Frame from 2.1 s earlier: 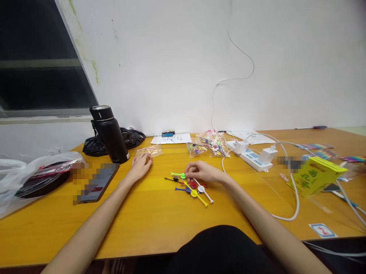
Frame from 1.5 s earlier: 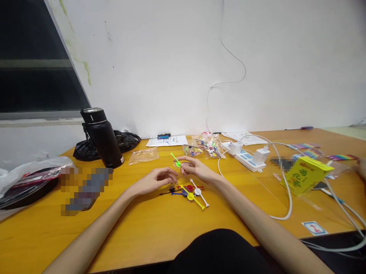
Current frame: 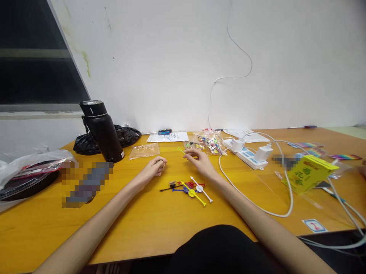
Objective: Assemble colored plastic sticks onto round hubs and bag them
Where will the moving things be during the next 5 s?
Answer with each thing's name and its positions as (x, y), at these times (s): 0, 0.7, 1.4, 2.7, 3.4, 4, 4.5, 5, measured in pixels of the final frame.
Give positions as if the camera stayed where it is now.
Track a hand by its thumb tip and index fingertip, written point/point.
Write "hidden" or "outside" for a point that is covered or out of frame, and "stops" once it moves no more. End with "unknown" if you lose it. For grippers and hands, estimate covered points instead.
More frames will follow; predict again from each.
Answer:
green plastic stick: (186, 154) (172, 162) stops
green round hub: (165, 159) (159, 156) (166, 162) (206, 161) stops
black plastic stick: (170, 188) (170, 188) (170, 188) hidden (168, 158) (166, 164) (167, 164) (174, 158)
black round hub: (172, 186) (172, 186) (172, 186) hidden (166, 158) (164, 165) (164, 166) (161, 161)
left hand: (166, 165)/(166, 162) (163, 151)/(162, 157) (166, 156)/(167, 167) (175, 180)/(174, 180) (167, 157)/(171, 158) (167, 161)/(169, 166) (169, 162)/(169, 170) (165, 157)/(165, 165)
right hand: (185, 156)/(183, 154) (176, 161)/(174, 161) (168, 167)/(166, 159) (205, 154)/(206, 152) (171, 154)/(165, 153) (171, 159)/(165, 164) (169, 166)/(166, 166) (174, 159)/(173, 161)

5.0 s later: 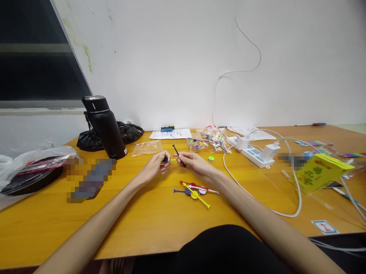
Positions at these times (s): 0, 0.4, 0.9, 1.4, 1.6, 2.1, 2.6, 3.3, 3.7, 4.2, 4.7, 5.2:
black round hub: (165, 158) hidden hidden hidden hidden (169, 159) (182, 149) (199, 158) stops
red plastic stick: (194, 186) (194, 186) (194, 186) (194, 186) (194, 186) (194, 186) (194, 186) (194, 186) (195, 186) (181, 161) (177, 158) (177, 157)
red round hub: (193, 185) (193, 185) (193, 185) (193, 185) (193, 185) (193, 185) (193, 185) (193, 185) (194, 185) (181, 164) (176, 158) (176, 159)
left hand: (169, 154)/(168, 162) (172, 156)/(169, 157) (168, 152)/(166, 155) (159, 154)/(161, 151) (162, 154)/(163, 151) (169, 153)/(176, 152) (165, 150)/(171, 150) (181, 177)/(184, 173) (182, 181)/(183, 180) (174, 160)/(175, 160) (178, 162)/(181, 159) (176, 159)/(177, 161)
right hand: (178, 157)/(177, 158) (179, 155)/(179, 154) (185, 151)/(183, 151) (186, 159)/(186, 160) (186, 159)/(186, 158) (171, 166)/(171, 158) (185, 153)/(181, 148) (197, 157)/(199, 152) (189, 156)/(189, 159) (181, 158)/(179, 163) (178, 160)/(175, 157) (178, 156)/(175, 158)

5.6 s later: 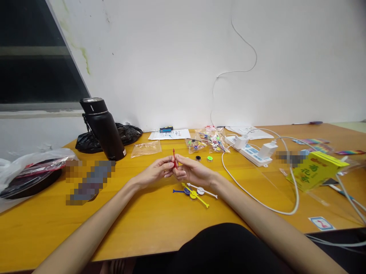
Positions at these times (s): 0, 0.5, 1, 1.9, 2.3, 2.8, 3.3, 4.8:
red plastic stick: (174, 161) (175, 161) (183, 152) (173, 152) (175, 159) (175, 162) stops
red round hub: (174, 161) (175, 164) (155, 157) (152, 156) (153, 159) (161, 159) (170, 158) (206, 161)
left hand: (176, 164)/(178, 166) (175, 166)/(179, 166) (170, 157)/(167, 158) (167, 152)/(164, 154) (158, 153)/(158, 150) (166, 156)/(165, 148) (169, 155)/(170, 155) (170, 163)/(172, 162)
right hand: (177, 157)/(175, 162) (176, 161)/(176, 164) (183, 150)/(182, 152) (182, 152)/(181, 152) (185, 157)/(183, 157) (184, 159)/(182, 159) (174, 162)/(171, 155) (206, 163)/(208, 160)

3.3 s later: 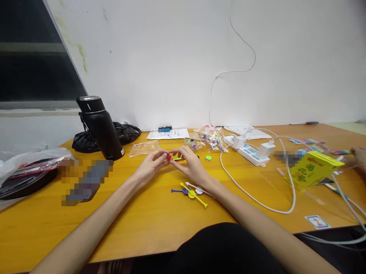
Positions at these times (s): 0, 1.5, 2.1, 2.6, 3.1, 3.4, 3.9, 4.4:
red round hub: (169, 158) (204, 161) hidden hidden hidden hidden hidden (203, 162)
white plastic stick: (200, 190) (200, 190) (200, 190) (199, 178) (195, 178) (195, 173) (177, 156) (171, 160)
white round hub: (198, 190) (198, 190) (199, 191) (198, 179) (193, 178) (193, 174) (175, 156) (169, 161)
left hand: (168, 154)/(168, 154) (168, 163)/(170, 162) (180, 177)/(183, 176) (179, 175)/(182, 176) (185, 181)/(185, 179) (186, 188)/(188, 184) (174, 159)/(177, 155) (171, 157)/(171, 164)
right hand: (172, 161)/(169, 154) (205, 163)/(207, 160) (197, 186)/(194, 181) (199, 179)/(195, 178) (189, 176)/(190, 178) (189, 170)/(191, 172) (176, 152)/(175, 153) (174, 155)/(170, 159)

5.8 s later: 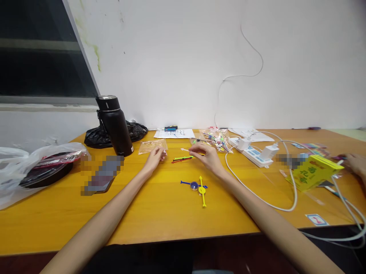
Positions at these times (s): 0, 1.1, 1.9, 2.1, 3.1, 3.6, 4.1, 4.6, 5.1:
white plastic stick: (190, 151) hidden (186, 159) stops
white round hub: hidden (172, 152) (202, 141) (210, 138) hidden hidden (223, 156) stops
blue plastic stick: (194, 184) (194, 184) (194, 184) (194, 184) (195, 184) (180, 158) (186, 159) (185, 159) (191, 149)
blue round hub: (194, 186) (194, 186) (194, 186) (194, 186) (194, 186) (179, 157) (183, 159) (183, 158) (175, 161)
left hand: (166, 148)/(165, 152) (173, 150)/(175, 150) (173, 149)/(176, 155) (173, 150)/(176, 156) (196, 189)/(197, 182) (180, 155)/(179, 159) (183, 155)/(188, 157) (184, 157)/(185, 160) (180, 156)/(180, 158)
right hand: (191, 152)/(189, 151) (179, 158)/(177, 152) (192, 148)/(188, 144) (209, 139)/(209, 136) (199, 149)/(202, 156) (198, 146)/(195, 150) (186, 158)/(180, 153) (188, 153)/(185, 157) (192, 149)/(190, 149)

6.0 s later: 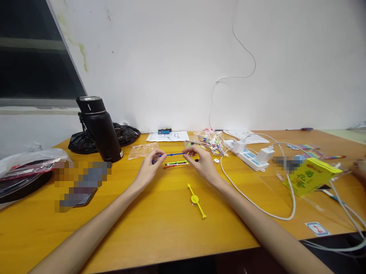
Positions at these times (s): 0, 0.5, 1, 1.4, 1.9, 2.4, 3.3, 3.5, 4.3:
blue plastic stick: (172, 155) (172, 156) (174, 162) (174, 163) (175, 163) stops
blue round hub: (154, 161) (153, 161) (154, 160) (155, 158) (170, 165) (185, 157) (207, 146) (204, 154) hidden
left hand: (167, 155)/(166, 157) (167, 155)/(165, 160) (153, 156)/(154, 152) (162, 156)/(160, 152) (175, 169)/(174, 160) (170, 158)/(173, 161) (172, 165)/(176, 169) (177, 170)/(180, 172) (189, 191)/(196, 190)
right hand: (185, 155)/(184, 154) (183, 157)/(181, 156) (184, 161)/(183, 161) (184, 161)/(182, 160) (174, 172)/(167, 164) (181, 158)/(188, 158) (205, 148)/(207, 147) (204, 156)/(204, 155) (197, 151)/(195, 153)

